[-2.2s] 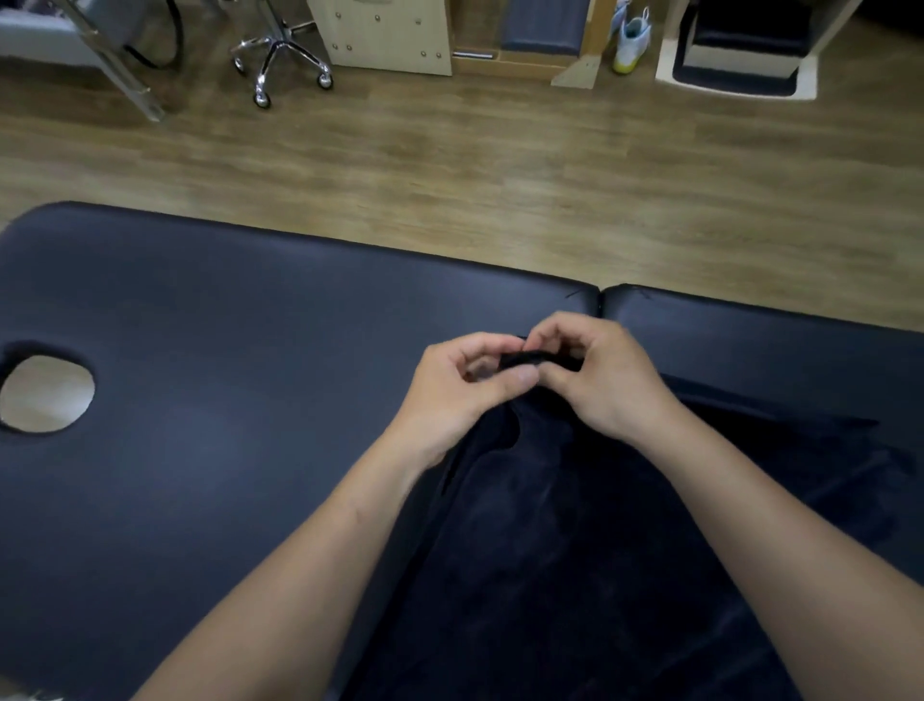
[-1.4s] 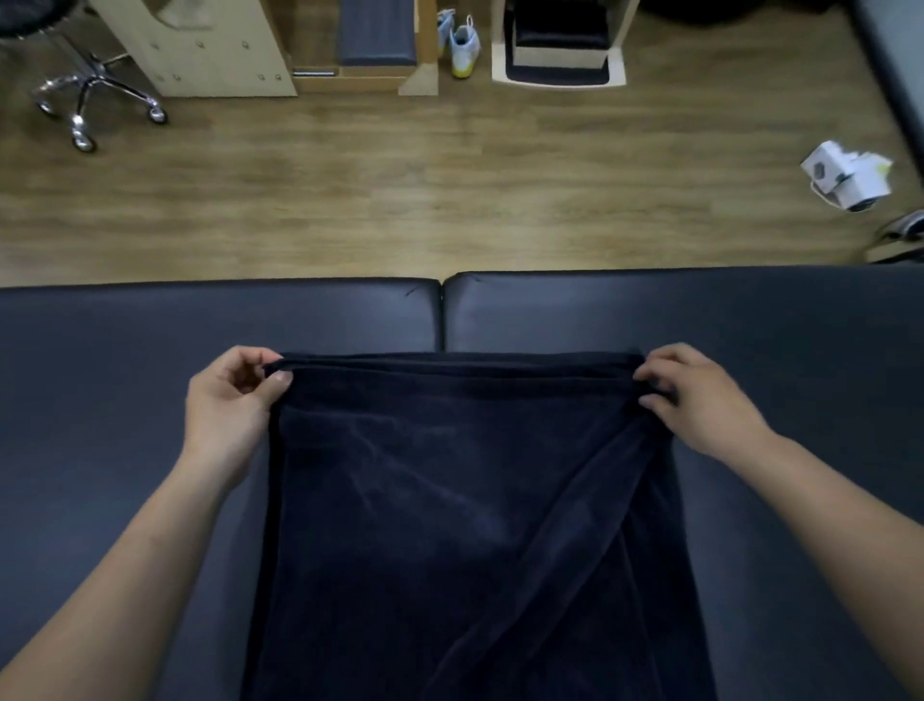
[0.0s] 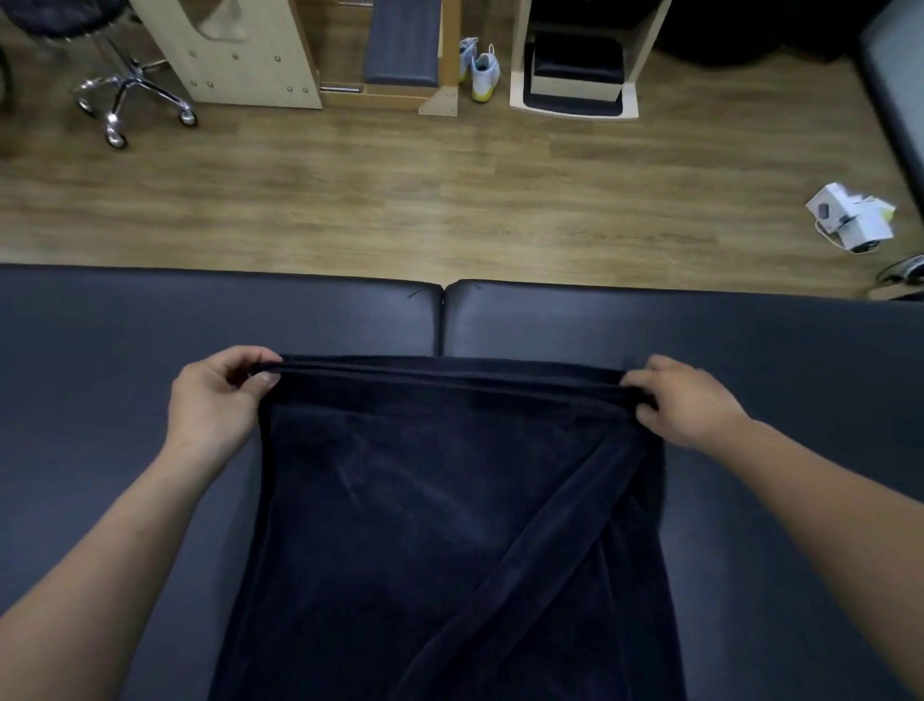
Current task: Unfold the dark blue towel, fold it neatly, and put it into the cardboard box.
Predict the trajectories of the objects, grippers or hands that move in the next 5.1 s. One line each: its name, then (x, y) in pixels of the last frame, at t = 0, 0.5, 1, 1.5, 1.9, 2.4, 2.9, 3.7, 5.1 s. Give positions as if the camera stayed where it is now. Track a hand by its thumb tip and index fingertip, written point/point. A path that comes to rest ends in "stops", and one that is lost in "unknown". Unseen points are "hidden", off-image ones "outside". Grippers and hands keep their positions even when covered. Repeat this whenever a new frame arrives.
dark blue towel: (455, 535) (432, 698) hidden hidden hidden hidden hidden hidden hidden
left hand: (271, 373)/(283, 366) (165, 387)/(183, 363) unknown
right hand: (642, 405)/(617, 384) outside/(893, 493) unknown

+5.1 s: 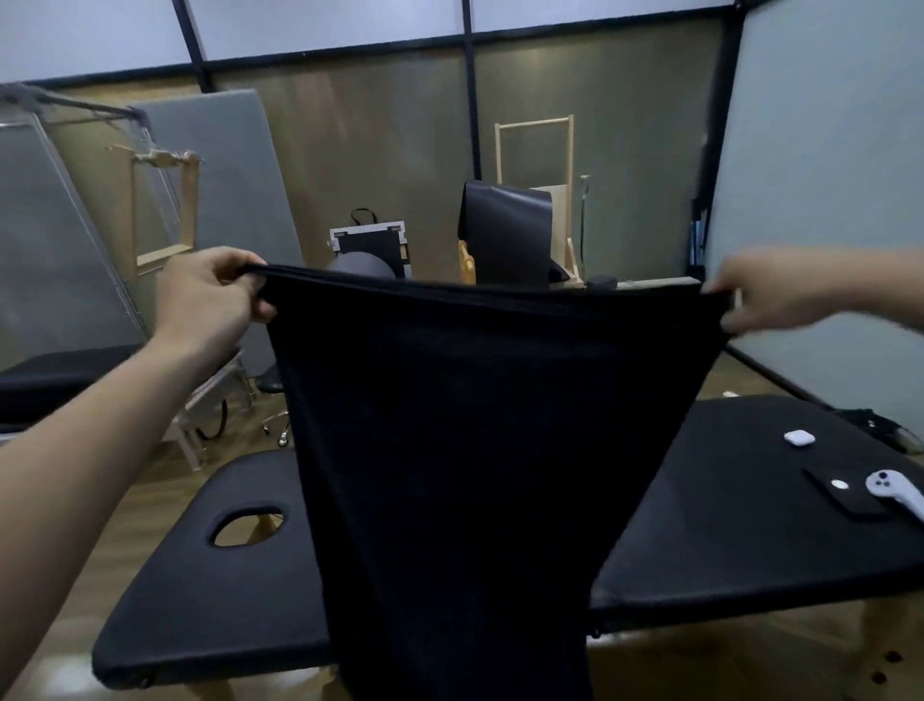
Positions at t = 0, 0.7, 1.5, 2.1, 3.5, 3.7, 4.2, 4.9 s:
dark blue towel: (469, 477) (562, 325) (569, 210) (521, 216) (618, 543) (605, 513) (559, 496) (561, 486)
left hand: (251, 273)/(266, 271) (338, 88)/(357, 90) (374, 13)/(380, 2) (383, 63)/(390, 57) outside/(515, 697) (488, 600)/(494, 592) (480, 512)/(478, 519) (479, 504)/(477, 495)
right hand: (730, 327)/(728, 329) (864, 143)/(877, 145) outside (663, 26)/(649, 21) (852, 672)/(836, 677) (778, 557)/(772, 564) (655, 516)/(668, 519) (655, 492)/(663, 501)

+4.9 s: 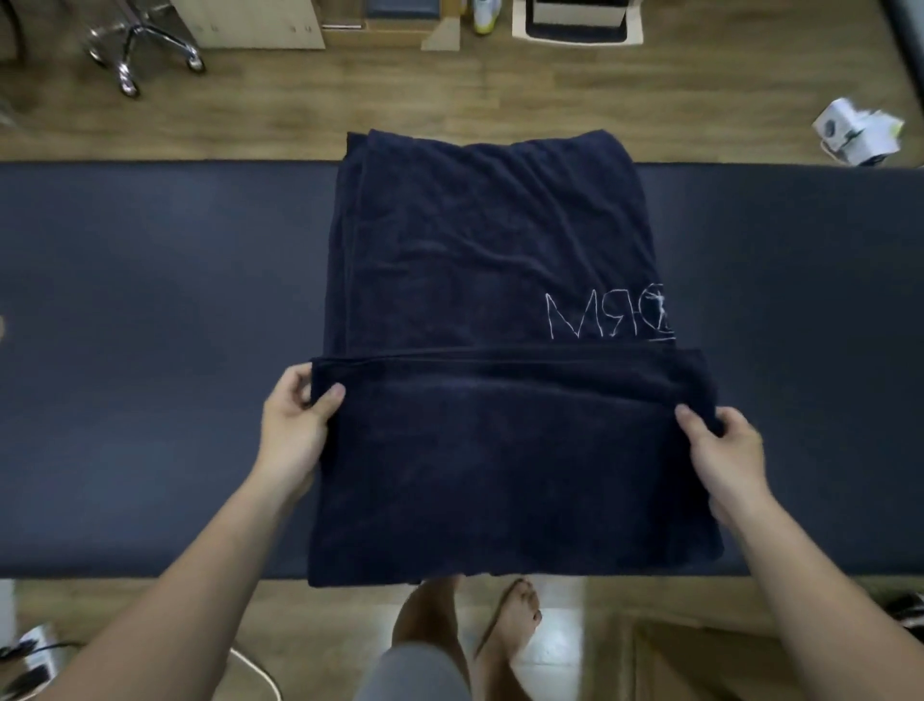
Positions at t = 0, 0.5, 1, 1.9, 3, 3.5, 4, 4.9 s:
dark blue towel: (505, 369) (506, 372) (510, 394) (518, 456) (513, 438) (521, 458) (530, 500) (505, 461)
left hand: (339, 389)/(334, 375) (349, 480)/(338, 474) (345, 555)/(324, 588) (343, 514)/(344, 499) (411, 531)/(363, 480) (362, 592)/(395, 546) (383, 472)/(368, 421) (385, 414)/(327, 385)
right hand: (677, 403)/(682, 413) (668, 489)/(669, 491) (700, 538)/(709, 577) (736, 453)/(702, 464) (543, 591)/(548, 487) (673, 587)/(630, 544) (670, 458)/(672, 413) (662, 451)/(724, 437)

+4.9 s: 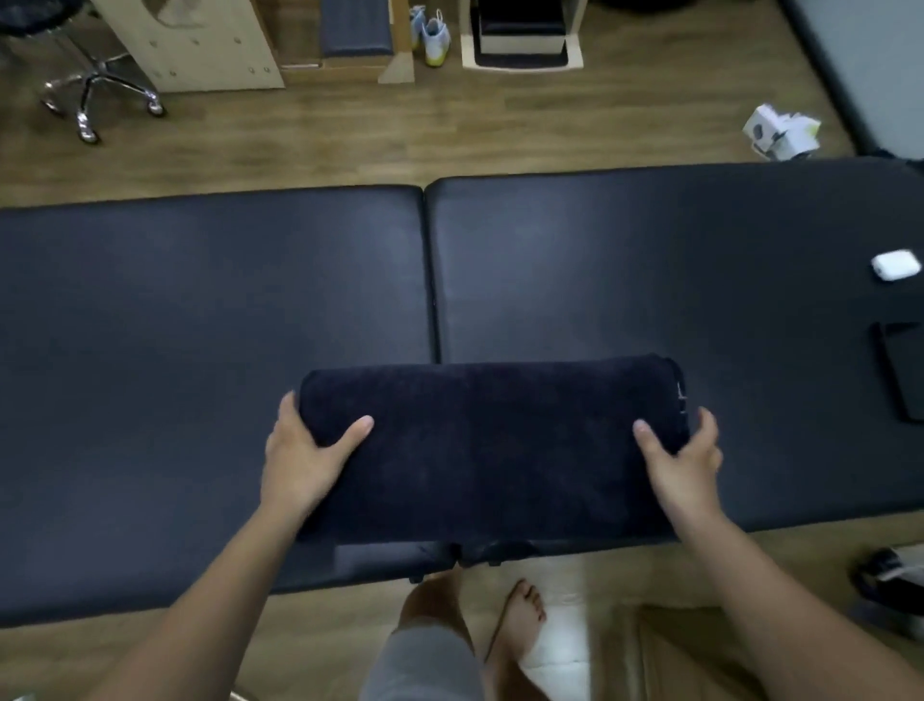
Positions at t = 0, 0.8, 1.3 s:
dark blue towel: (491, 451) (785, 677) outside
left hand: (373, 416)/(314, 397) (677, 535)/(668, 518) outside
right hand: (634, 426)/(688, 407) outside outside

